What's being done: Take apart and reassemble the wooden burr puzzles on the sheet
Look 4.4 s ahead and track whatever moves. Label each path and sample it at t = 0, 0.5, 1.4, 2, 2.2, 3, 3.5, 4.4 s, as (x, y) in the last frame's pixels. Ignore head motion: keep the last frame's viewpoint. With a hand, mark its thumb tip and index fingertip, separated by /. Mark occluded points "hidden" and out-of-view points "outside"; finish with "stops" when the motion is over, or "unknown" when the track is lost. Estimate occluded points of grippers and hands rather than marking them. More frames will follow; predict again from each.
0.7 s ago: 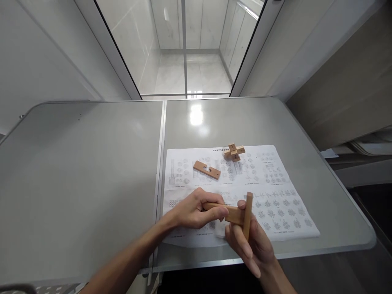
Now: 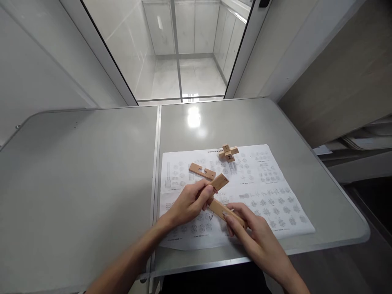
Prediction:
flat wooden slat with closed slot: (226, 214) (224, 210) (202, 190) (204, 189) (204, 187) (197, 174) (183, 163) (172, 165)
flat notched wooden slat: (217, 185) (221, 195) (197, 177) (202, 206) (203, 205) (195, 181) (186, 178) (170, 174)
left hand: (212, 187)/(210, 200) (218, 198)/(210, 205) (199, 181)/(190, 185) (203, 188)/(192, 198) (200, 185)/(193, 195) (202, 179)/(201, 165) (190, 164)/(191, 157) (200, 185)/(202, 187)
right hand: (228, 217)/(221, 217) (217, 208)/(219, 210) (251, 206)/(246, 207) (250, 207)/(245, 208) (250, 207)/(245, 208) (251, 209)/(247, 209) (252, 209)/(247, 210) (246, 210)/(243, 211)

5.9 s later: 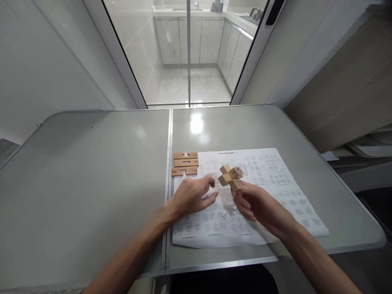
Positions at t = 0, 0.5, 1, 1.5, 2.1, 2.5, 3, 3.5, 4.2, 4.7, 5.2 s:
notched wooden burr block with marked end: (233, 175) (225, 198) (222, 190) (225, 200) (226, 204) (225, 205) (227, 205) (228, 205) (230, 205) (230, 206) (221, 191)
pale notched wooden burr block: (230, 177) (222, 200) (220, 193) (224, 200) (225, 205) (224, 205) (225, 206) (224, 211) (229, 204) (229, 205) (219, 192)
notched wooden burr block: (228, 178) (220, 202) (220, 191) (226, 201) (227, 205) (226, 205) (227, 206) (228, 205) (230, 204) (230, 205) (220, 192)
left hand: (215, 194)/(212, 189) (223, 225)/(232, 188) (231, 210)/(225, 181) (231, 209)/(232, 190) (232, 211)/(232, 194) (231, 212)/(231, 195) (231, 210)/(233, 195) (222, 200)/(235, 202) (236, 229)/(239, 192) (237, 229)/(240, 191) (211, 185)/(235, 187)
right hand: (236, 183)/(238, 200) (227, 206)/(233, 225) (232, 203)/(230, 196) (230, 201)/(241, 217) (232, 205)/(241, 220) (232, 208)/(240, 221) (231, 204)/(242, 221) (232, 194)/(239, 216) (240, 215)/(238, 219) (239, 214)/(239, 219) (223, 215)/(233, 178)

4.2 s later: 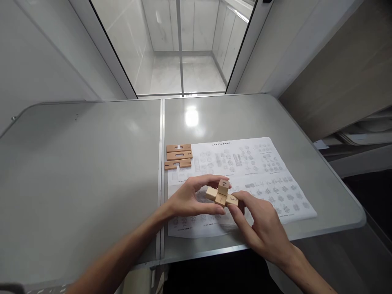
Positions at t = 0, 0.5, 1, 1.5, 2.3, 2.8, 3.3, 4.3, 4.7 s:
notched wooden burr block with marked end: (222, 196) (223, 197) (214, 182) (216, 192) (222, 188) (221, 188) (221, 191) (218, 186) (216, 182)
pale notched wooden burr block: (221, 195) (222, 196) (212, 184) (214, 191) (224, 187) (224, 187) (225, 190) (229, 189) (227, 192)
notched wooden burr block: (222, 195) (223, 196) (214, 183) (215, 191) (228, 187) (226, 188) (227, 190) (229, 186) (228, 183)
left hand: (227, 219)/(231, 183) (228, 219)/(231, 182) (202, 176)/(227, 178) (203, 191)/(228, 189) (221, 190)/(223, 186) (221, 190)/(223, 186) (220, 192)/(223, 189) (223, 191)/(221, 185) (221, 186)/(218, 182)
right hand: (231, 205)/(229, 209) (231, 205)/(230, 209) (215, 206)/(223, 169) (211, 201)/(212, 176) (227, 194)/(222, 177) (224, 195)/(221, 178) (224, 198)/(221, 181) (228, 196)/(226, 179) (224, 198)/(226, 179)

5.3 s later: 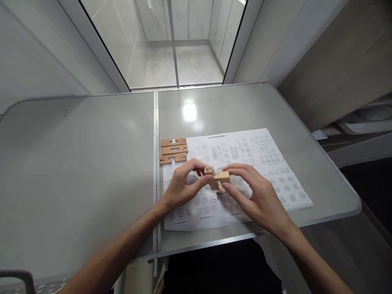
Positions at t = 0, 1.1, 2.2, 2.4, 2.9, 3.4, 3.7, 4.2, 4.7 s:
notched wooden burr block with marked end: (210, 176) (210, 178) (205, 175) (205, 175) (204, 175) (203, 175) (202, 178) (206, 181) (206, 182)
notched wooden burr block: (221, 176) (220, 182) (209, 188) (211, 189) (210, 189) (198, 201) (222, 191) (233, 184) (227, 185)
left hand: (214, 177)/(210, 175) (214, 177)/(208, 178) (212, 177)/(208, 172) (214, 177)/(209, 179) (213, 177)/(203, 179) (210, 169)/(200, 176) (209, 167)/(205, 172) (215, 178)/(210, 170) (214, 178)/(209, 172)
right hand: (226, 184)/(223, 177) (223, 187)/(223, 185) (210, 192)/(215, 200) (212, 192)/(217, 201) (212, 194)/(215, 201) (203, 205)/(203, 211) (227, 187)/(232, 187) (235, 173)/(235, 176) (225, 173)/(224, 176)

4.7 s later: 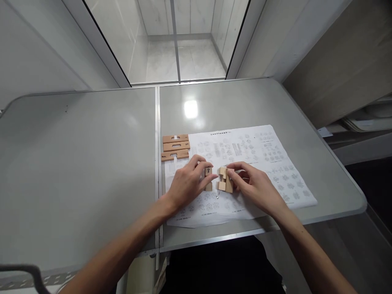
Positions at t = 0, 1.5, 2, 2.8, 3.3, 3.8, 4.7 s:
notched wooden burr block with marked end: (208, 179) (201, 175) (170, 176) (178, 175) (174, 169) stops
pale notched wooden burr block: (222, 179) (206, 176) (175, 174) stops
notched wooden burr block: (230, 181) (213, 175) (182, 172) stops
left hand: (216, 175)/(211, 169) (219, 190)/(209, 165) (189, 181)/(177, 161) (193, 176)/(184, 163) (246, 194)/(233, 197) (240, 186)/(228, 190) (239, 186)/(228, 190)
right hand: (228, 170)/(226, 172) (231, 173)/(226, 174) (231, 175)/(226, 177) (231, 176)/(224, 178) (233, 185)/(227, 179) stops

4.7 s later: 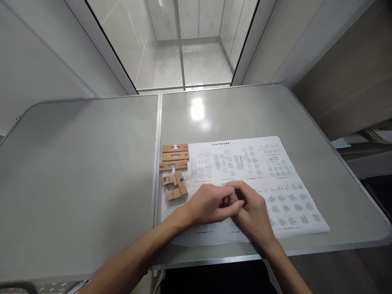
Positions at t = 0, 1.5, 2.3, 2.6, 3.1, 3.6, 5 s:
left hand: (240, 206)/(227, 208) (241, 206)/(228, 208) (240, 206)/(227, 208) (240, 205)/(228, 209) (240, 206)/(228, 209) (223, 183)/(208, 192) (176, 160)/(176, 147)
right hand: (233, 200)/(226, 196) (233, 200)/(226, 197) (233, 200)/(226, 197) (234, 200)/(227, 197) (233, 200)/(226, 196) (231, 191)/(225, 194) (230, 191)/(224, 193)

